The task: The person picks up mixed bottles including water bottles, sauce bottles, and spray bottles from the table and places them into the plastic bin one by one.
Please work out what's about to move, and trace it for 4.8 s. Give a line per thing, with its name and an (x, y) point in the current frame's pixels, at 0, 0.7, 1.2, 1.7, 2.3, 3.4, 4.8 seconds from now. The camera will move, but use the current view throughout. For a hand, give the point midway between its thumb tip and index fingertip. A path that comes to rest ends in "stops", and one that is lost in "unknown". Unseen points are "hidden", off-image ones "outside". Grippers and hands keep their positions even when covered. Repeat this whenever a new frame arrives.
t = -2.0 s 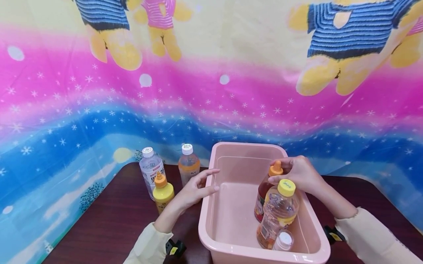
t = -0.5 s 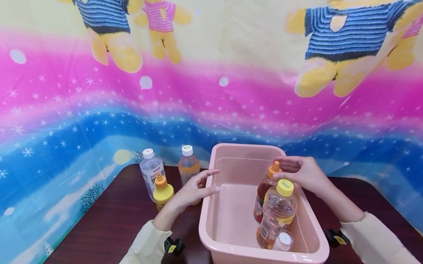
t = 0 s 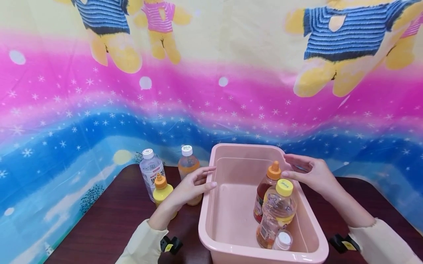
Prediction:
left hand: (217, 175) (202, 171) (187, 167) (171, 164) (161, 166) (162, 173) (164, 183)
right hand: (288, 164) (293, 169) (295, 174) (293, 179) stops

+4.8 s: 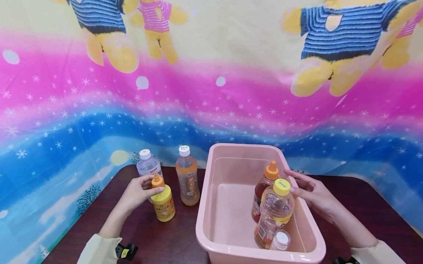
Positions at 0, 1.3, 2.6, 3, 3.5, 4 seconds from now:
yellow squeeze bottle with orange nozzle: (162, 201) (162, 195) (163, 185) (165, 181) (169, 174) (176, 169)
left hand: (161, 183) (160, 175) (160, 163) (161, 158) (162, 151) (166, 146)

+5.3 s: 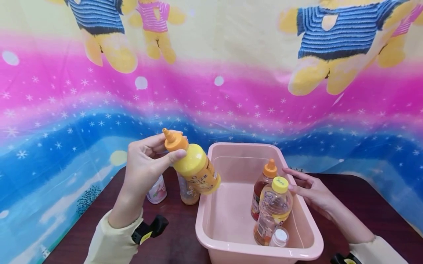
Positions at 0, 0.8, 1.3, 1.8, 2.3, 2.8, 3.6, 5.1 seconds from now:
yellow squeeze bottle with orange nozzle: (195, 166) (209, 176) (217, 185) (220, 195) (222, 203) (222, 206) (221, 213) (225, 225)
left hand: (184, 143) (201, 154) (211, 164) (219, 173) (224, 183) (225, 187) (229, 193) (235, 216)

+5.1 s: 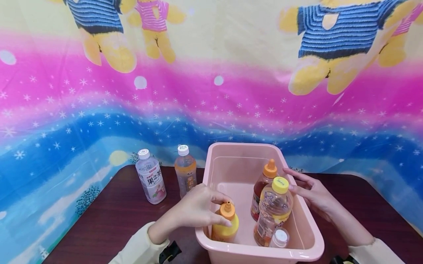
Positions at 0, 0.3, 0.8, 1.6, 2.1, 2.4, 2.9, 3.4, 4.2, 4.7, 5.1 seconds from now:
yellow squeeze bottle with orange nozzle: (225, 226) (225, 228) (226, 230) (225, 232) stops
left hand: (235, 216) (235, 221) (234, 226) (230, 232) (231, 230) (233, 230) (233, 222) (225, 208) (211, 186) (203, 171) (198, 163)

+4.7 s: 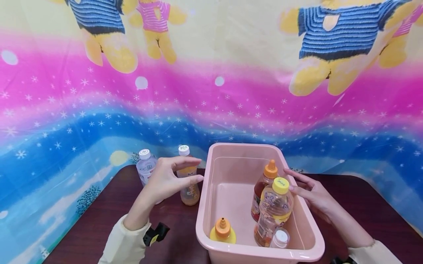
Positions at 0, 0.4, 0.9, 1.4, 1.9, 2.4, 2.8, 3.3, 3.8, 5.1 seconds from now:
left hand: (204, 171) (199, 163) (194, 155) (190, 150) (187, 145) stops

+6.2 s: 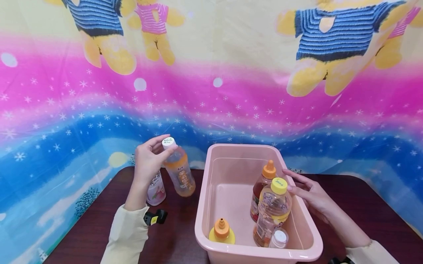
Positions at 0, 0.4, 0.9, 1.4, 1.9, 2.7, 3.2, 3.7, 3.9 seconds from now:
clear bottle with orange label and white cap: (178, 169) (177, 167) (176, 166) (175, 164) (175, 161) (172, 157) (172, 154) (175, 152) (177, 152)
left hand: (175, 141) (173, 139) (170, 137) (167, 135) (162, 132) (155, 128) stops

